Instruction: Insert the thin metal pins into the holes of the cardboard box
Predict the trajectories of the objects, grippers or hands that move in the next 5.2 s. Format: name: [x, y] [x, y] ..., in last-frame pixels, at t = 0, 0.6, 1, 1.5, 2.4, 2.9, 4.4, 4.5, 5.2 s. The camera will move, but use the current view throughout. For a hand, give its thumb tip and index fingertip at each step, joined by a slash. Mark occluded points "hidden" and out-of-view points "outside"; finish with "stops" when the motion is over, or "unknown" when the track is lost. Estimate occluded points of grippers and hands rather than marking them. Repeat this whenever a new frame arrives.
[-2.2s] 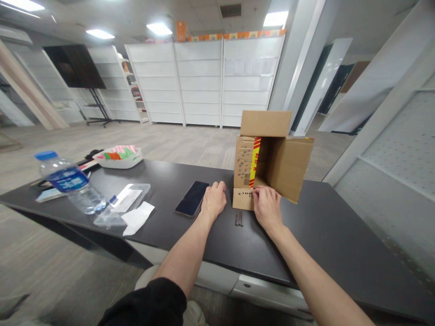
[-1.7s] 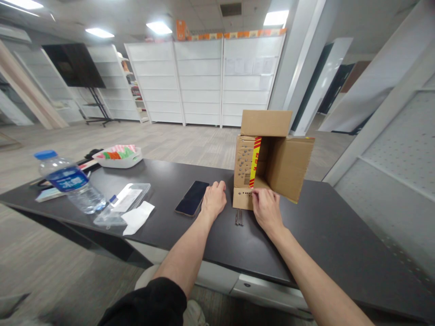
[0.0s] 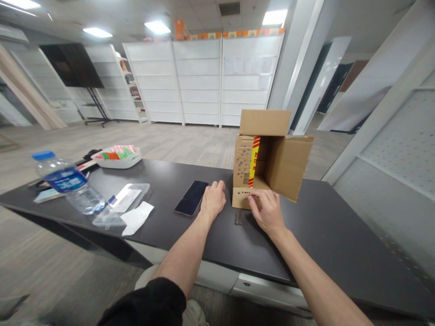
thin metal pin: [249, 196] [248, 207] [245, 213] [242, 217] stops
right hand: [251, 197]/[250, 197] [251, 203]/[250, 204] [248, 206]/[248, 207] [244, 214]/[242, 216] [246, 223]/[244, 226] [247, 225]/[244, 226] [257, 200]/[253, 192] [258, 199]/[254, 193] [256, 193]/[254, 193]

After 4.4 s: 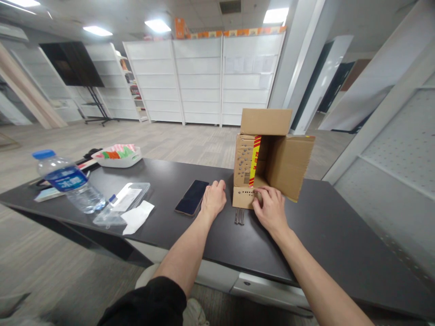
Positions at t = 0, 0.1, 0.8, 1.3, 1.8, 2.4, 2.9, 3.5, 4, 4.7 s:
thin metal pin: [254, 193] [254, 193] [255, 192] [254, 191] [254, 191] [254, 192] [253, 192] [253, 196] [252, 203] [245, 217]
right hand: [258, 199]/[254, 192] [258, 198]/[254, 193] [257, 193]/[255, 193] [257, 192]/[255, 193] [257, 192]/[255, 193] [257, 196]/[252, 193] [257, 194]/[253, 192] [257, 197]/[257, 198] [255, 202]/[255, 203] [249, 225]/[247, 228]

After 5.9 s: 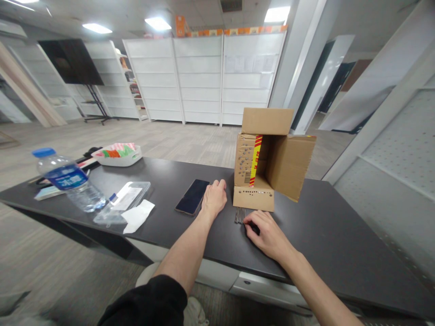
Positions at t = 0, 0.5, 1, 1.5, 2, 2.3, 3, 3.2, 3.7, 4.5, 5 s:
right hand: [248, 225]/[245, 227] [249, 225]/[246, 227] [254, 215]/[251, 215] [261, 197]/[259, 192] [261, 195]/[257, 192] stops

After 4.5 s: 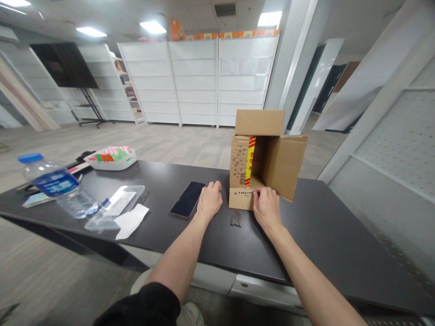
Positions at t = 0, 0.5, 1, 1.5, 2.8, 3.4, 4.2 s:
thin metal pin: [254, 192] [252, 193] [253, 191] [254, 190] [247, 219] [242, 219] [240, 219]
right hand: [257, 193]/[255, 195] [254, 196]/[254, 195] [255, 195]/[252, 194] [256, 193]/[254, 192] [249, 216]/[249, 219] [244, 227]/[242, 231] [242, 226]/[240, 228]

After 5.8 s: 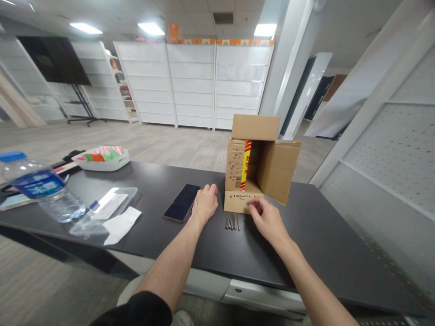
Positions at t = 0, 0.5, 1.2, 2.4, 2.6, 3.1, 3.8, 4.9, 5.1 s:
right hand: [252, 206]/[250, 206] [254, 200]/[253, 198] [254, 197]/[252, 200] [254, 197]/[253, 199] [255, 197]/[253, 198] [255, 198]/[253, 199] [256, 196]/[254, 197] [254, 199]/[249, 196] [254, 198]/[249, 195]

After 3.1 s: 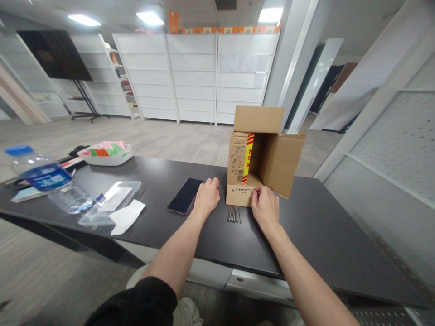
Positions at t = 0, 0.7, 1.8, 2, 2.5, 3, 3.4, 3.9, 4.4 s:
thin metal pin: [254, 190] [255, 189] [254, 189] [254, 189] [251, 192] [249, 200] [248, 215] [241, 216] [239, 215]
right hand: [257, 192]/[255, 192] [258, 190]/[256, 191] [256, 192]/[251, 190] [256, 191]/[252, 189] [252, 192]/[251, 192] [250, 199]/[248, 200] [250, 213]/[248, 217] [244, 221]/[242, 223] [243, 223]/[238, 223]

